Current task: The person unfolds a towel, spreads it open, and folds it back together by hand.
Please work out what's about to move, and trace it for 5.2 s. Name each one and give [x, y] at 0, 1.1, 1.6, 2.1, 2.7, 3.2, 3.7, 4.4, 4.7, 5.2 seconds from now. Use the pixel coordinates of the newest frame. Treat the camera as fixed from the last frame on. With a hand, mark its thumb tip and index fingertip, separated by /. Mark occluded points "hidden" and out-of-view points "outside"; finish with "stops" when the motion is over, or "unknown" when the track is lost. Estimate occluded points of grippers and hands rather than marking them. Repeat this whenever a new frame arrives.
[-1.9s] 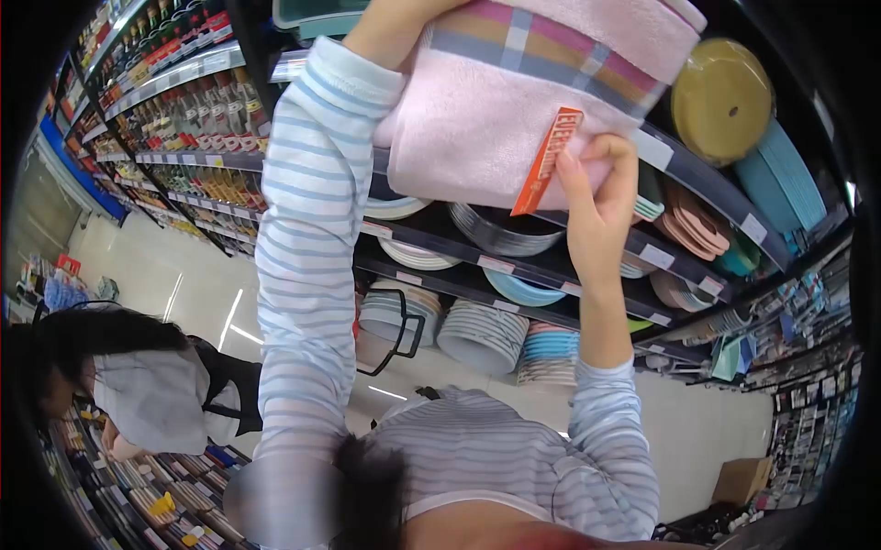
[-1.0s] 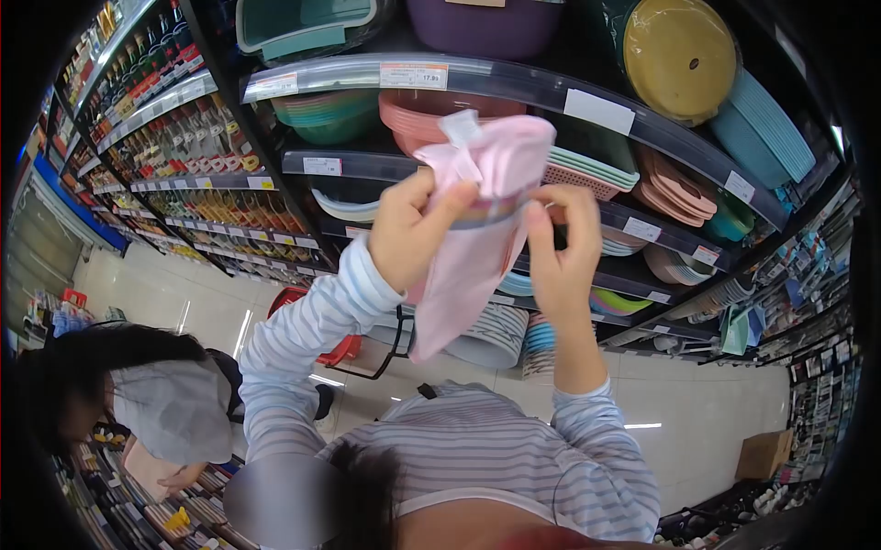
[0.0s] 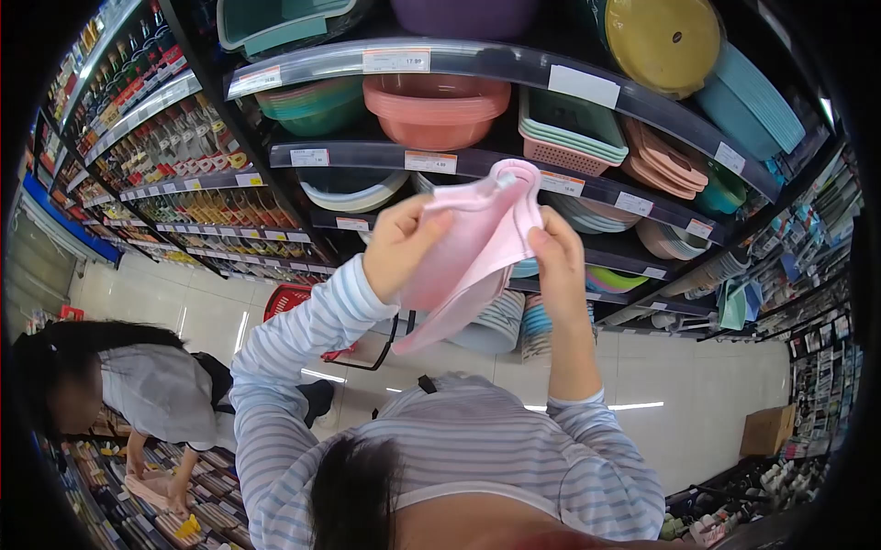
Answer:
pink towel with striped band: [465, 250] [495, 256] [483, 239] [481, 251] [481, 259] [477, 258] [470, 271] [474, 265] [467, 274] [461, 267]
left hand: [446, 220]/[459, 205] [393, 191]/[390, 174] [379, 202]/[382, 183] [359, 215]/[364, 199] [363, 234]/[369, 207] [357, 230]/[359, 213] [354, 237]/[359, 220] [355, 239]/[348, 226] [357, 241]/[345, 228] [355, 245]/[337, 231]
right hand: [535, 229]/[517, 227] [645, 259]/[638, 253] [617, 272]/[621, 261] [631, 269]/[642, 265] [634, 268]/[642, 260] [635, 266]/[641, 261] [618, 270]/[624, 265] [612, 259]/[617, 258] [606, 257]/[610, 257] [600, 258]/[605, 258]

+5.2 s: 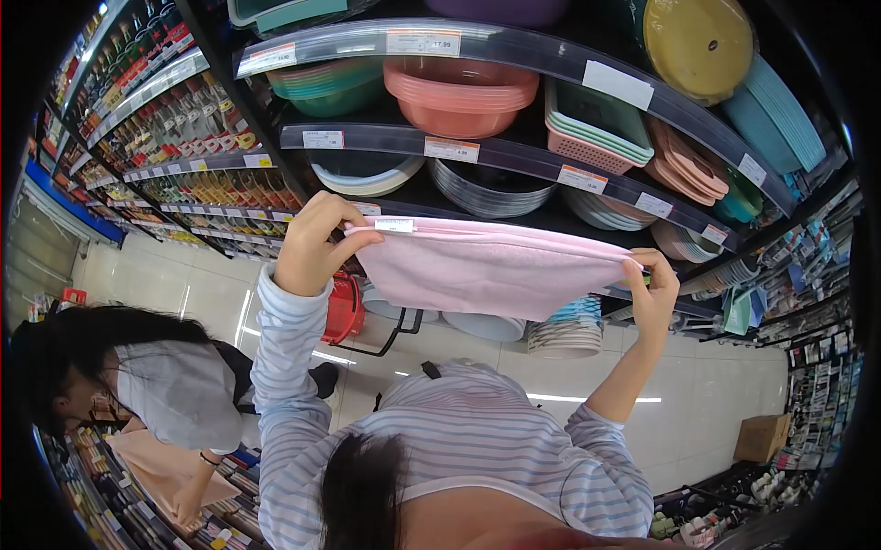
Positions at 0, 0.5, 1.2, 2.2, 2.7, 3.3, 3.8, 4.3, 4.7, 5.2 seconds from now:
pink towel with striped band: [489, 267] [490, 267] [486, 263] [496, 258] [488, 246] [471, 288] [473, 301] [472, 297] [469, 298] [430, 283]
left hand: [377, 240]/[358, 224] [371, 218]/[355, 213] [375, 228]/[362, 217] [392, 218]/[389, 207] [390, 199]/[398, 185] [480, 248]/[488, 230] [461, 259]/[467, 234] [470, 258]/[476, 235] [466, 266]/[464, 239] [395, 214]/[390, 198]
right hand: [626, 264]/[630, 264] [635, 251]/[637, 256] [610, 252]/[617, 250] [611, 237]/[611, 231] [616, 236]/[615, 231] [483, 263]/[485, 240] [490, 257]/[492, 248] [489, 262]/[493, 255] [483, 261]/[487, 256] [458, 276]/[460, 268]

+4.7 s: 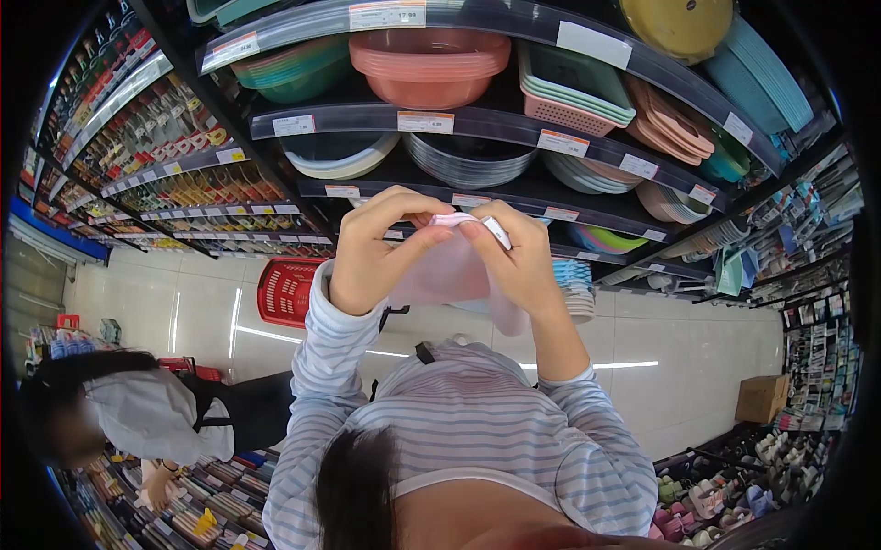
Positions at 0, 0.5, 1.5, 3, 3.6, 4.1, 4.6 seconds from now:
pink towel with striped band: [452, 269] [410, 257] [423, 282] [611, 477] [619, 477] [611, 485] [589, 481]
left hand: [445, 236]/[441, 208] [366, 189]/[359, 172] [362, 216]/[357, 202] [615, 461]/[622, 453] [619, 465]/[621, 459] [615, 479]/[623, 472] [610, 472]/[618, 466]
right hand: [463, 229]/[467, 225] [439, 248]/[441, 240] [459, 286]/[471, 260] [629, 442]/[632, 436] [637, 452]/[640, 448] [628, 463]/[630, 450] [606, 440]/[612, 428]

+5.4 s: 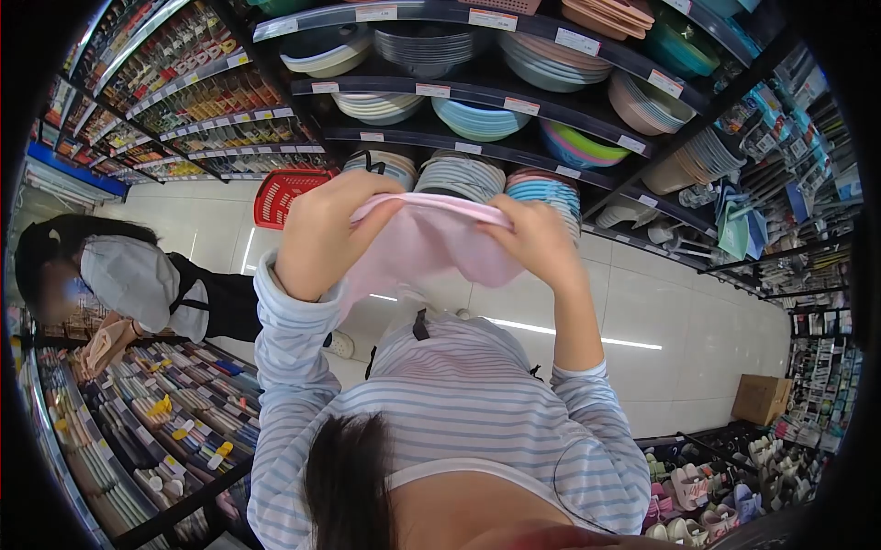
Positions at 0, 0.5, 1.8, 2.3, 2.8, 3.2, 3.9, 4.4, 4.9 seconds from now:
pink towel with striped band: [427, 243] [407, 232] [398, 241] [425, 262] [408, 311] [426, 296] [435, 305] [441, 299] [446, 296]
left hand: [392, 206]/[390, 190] [353, 192]/[350, 180] [340, 204]/[337, 192] [383, 250]/[377, 238] [409, 292]/[404, 284] [449, 335]/[454, 332] [418, 345]/[425, 335] [425, 328]/[427, 318] [430, 321]/[431, 314]
right hand: [482, 227]/[494, 212] [484, 204]/[488, 192] [469, 225]/[481, 211] [483, 245]/[486, 234] [532, 357]/[541, 355] [521, 417]/[519, 423] [494, 422]/[493, 422] [511, 414]/[510, 407] [534, 408]/[535, 406]

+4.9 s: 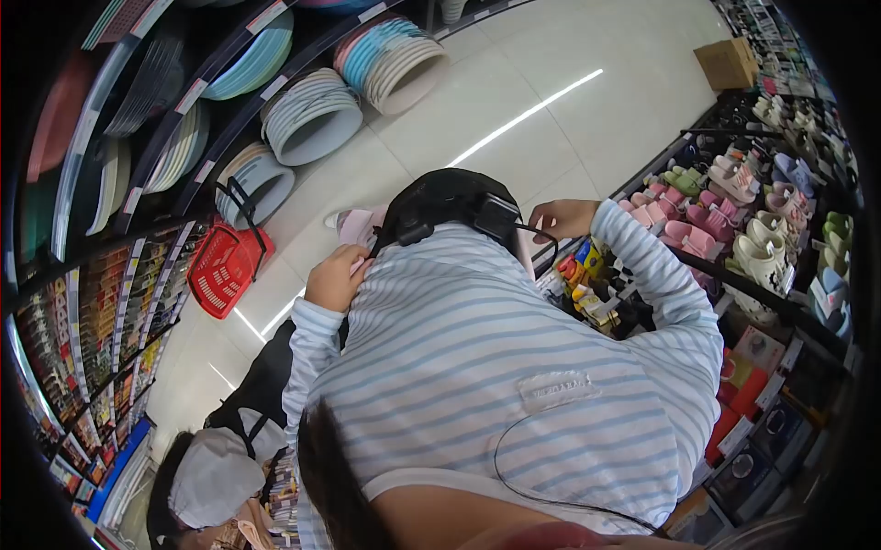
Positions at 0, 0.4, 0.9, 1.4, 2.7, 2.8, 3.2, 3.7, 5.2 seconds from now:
pink towel with striped band: [359, 228] [362, 225] [364, 222] [364, 226] [388, 200] [389, 201] [390, 206] [385, 207] [354, 258]
left hand: [370, 263]/[365, 256] [371, 261]/[365, 252] [372, 261]/[366, 253] [364, 260]/[361, 252] [396, 242]/[390, 233] [396, 241]/[391, 233] [384, 245]/[384, 236] [373, 240]/[374, 232] [366, 319]/[363, 305]
right hand: [537, 236]/[537, 230] [537, 258]/[549, 284] [521, 228]/[510, 253] [513, 223]/[507, 259] [546, 237]/[552, 239] [547, 254]/[547, 263] [522, 284]/[521, 257] [509, 265]/[533, 245] [537, 215]/[526, 269]

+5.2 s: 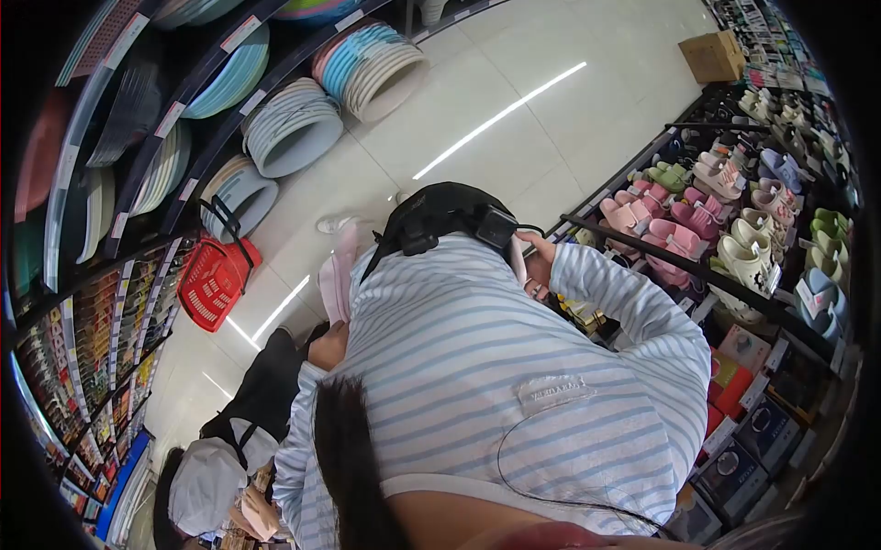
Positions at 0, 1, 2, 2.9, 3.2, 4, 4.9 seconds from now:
pink towel with striped band: [337, 279] [336, 298] [328, 308] [225, 286] [210, 286] [204, 286] [194, 260]
left hand: [352, 338]/[349, 325] [365, 347]/[361, 334] [373, 342]/[369, 335] [258, 307]/[257, 289] [237, 307]/[241, 290] [230, 304]/[234, 289] [247, 233]/[251, 228]
right hand: [515, 230]/[506, 282] [515, 221]/[511, 248] [520, 196]/[517, 212] [469, 179]/[478, 192] [449, 181]/[462, 192] [310, 145]/[320, 129] [271, 196]/[284, 186]

